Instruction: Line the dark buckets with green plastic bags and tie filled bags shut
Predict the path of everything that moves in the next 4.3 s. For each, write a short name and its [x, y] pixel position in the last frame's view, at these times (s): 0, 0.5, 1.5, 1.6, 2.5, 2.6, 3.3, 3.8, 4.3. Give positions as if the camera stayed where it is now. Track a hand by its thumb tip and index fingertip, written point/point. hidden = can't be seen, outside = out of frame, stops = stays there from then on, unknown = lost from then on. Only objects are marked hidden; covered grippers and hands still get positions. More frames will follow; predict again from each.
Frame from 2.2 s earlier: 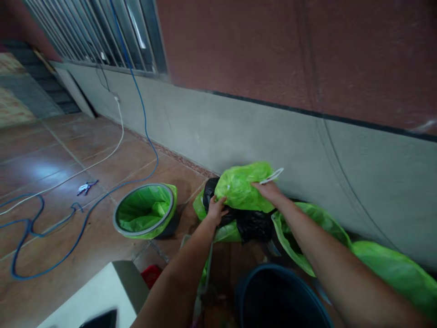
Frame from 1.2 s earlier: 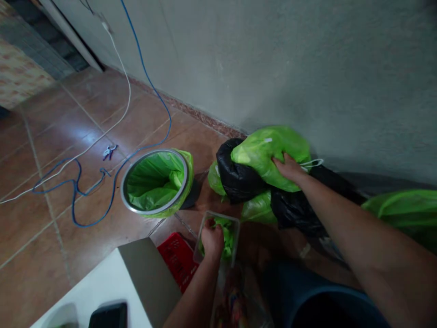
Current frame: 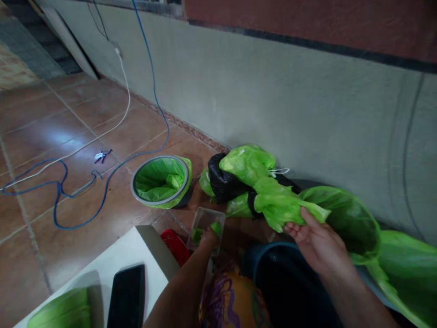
empty green plastic bin liner: [285, 205] outside outside outside outside outside outside outside outside
left hand: [222, 242]/[215, 228] [371, 278]/[395, 269] outside/[426, 302] outside/[435, 311] [373, 265]/[372, 269] [385, 272]/[379, 273] [371, 265]/[371, 284] [385, 269]/[380, 289] [396, 296]/[417, 284]

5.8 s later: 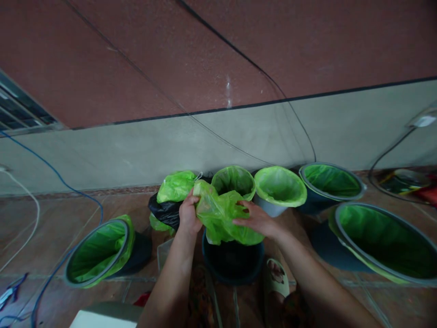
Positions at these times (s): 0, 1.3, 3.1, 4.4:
empty green plastic bin liner: [225, 218] [226, 213] [272, 210] [258, 244]
left hand: [200, 200]/[199, 185] [185, 190]/[183, 185] [213, 204]/[215, 204] [243, 217]/[242, 212]

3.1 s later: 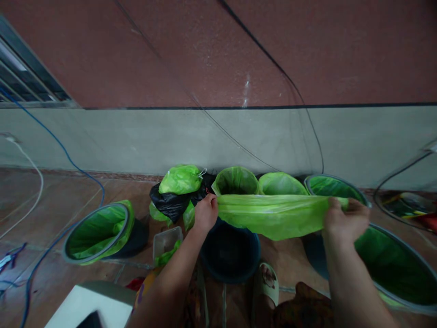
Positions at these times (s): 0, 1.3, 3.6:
empty green plastic bin liner: [277, 215] [259, 246] [253, 285]
left hand: [218, 201]/[220, 201] [247, 217]/[246, 212] [172, 278]/[188, 275]
right hand: [334, 200]/[344, 198] [256, 203]/[253, 204] [329, 322]/[308, 301]

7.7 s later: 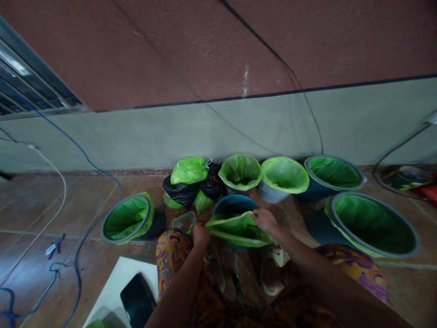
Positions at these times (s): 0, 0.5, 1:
empty green plastic bin liner: [238, 230] [241, 224] [243, 222]
left hand: [206, 227]/[208, 225] [228, 204]/[230, 207] [222, 196]/[223, 198]
right hand: [252, 215]/[253, 220] [248, 203]/[250, 207] [247, 193]/[249, 200]

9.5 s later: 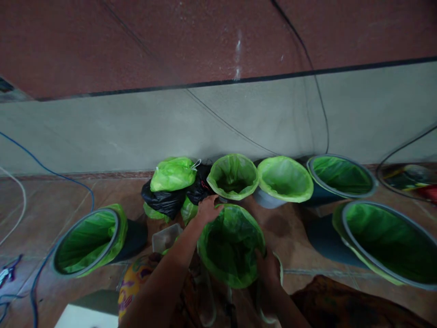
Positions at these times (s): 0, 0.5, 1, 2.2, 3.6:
empty green plastic bin liner: [231, 246] [234, 247] [233, 250] [236, 245] [240, 249]
left hand: [222, 205]/[218, 196] [227, 201]/[225, 207] [220, 213]/[223, 214] [214, 217]/[213, 214] [218, 220]/[213, 213]
right hand: [259, 247]/[260, 247] [246, 208]/[244, 209] [245, 220]/[246, 218] [249, 216]/[248, 215] [241, 210]/[240, 211]

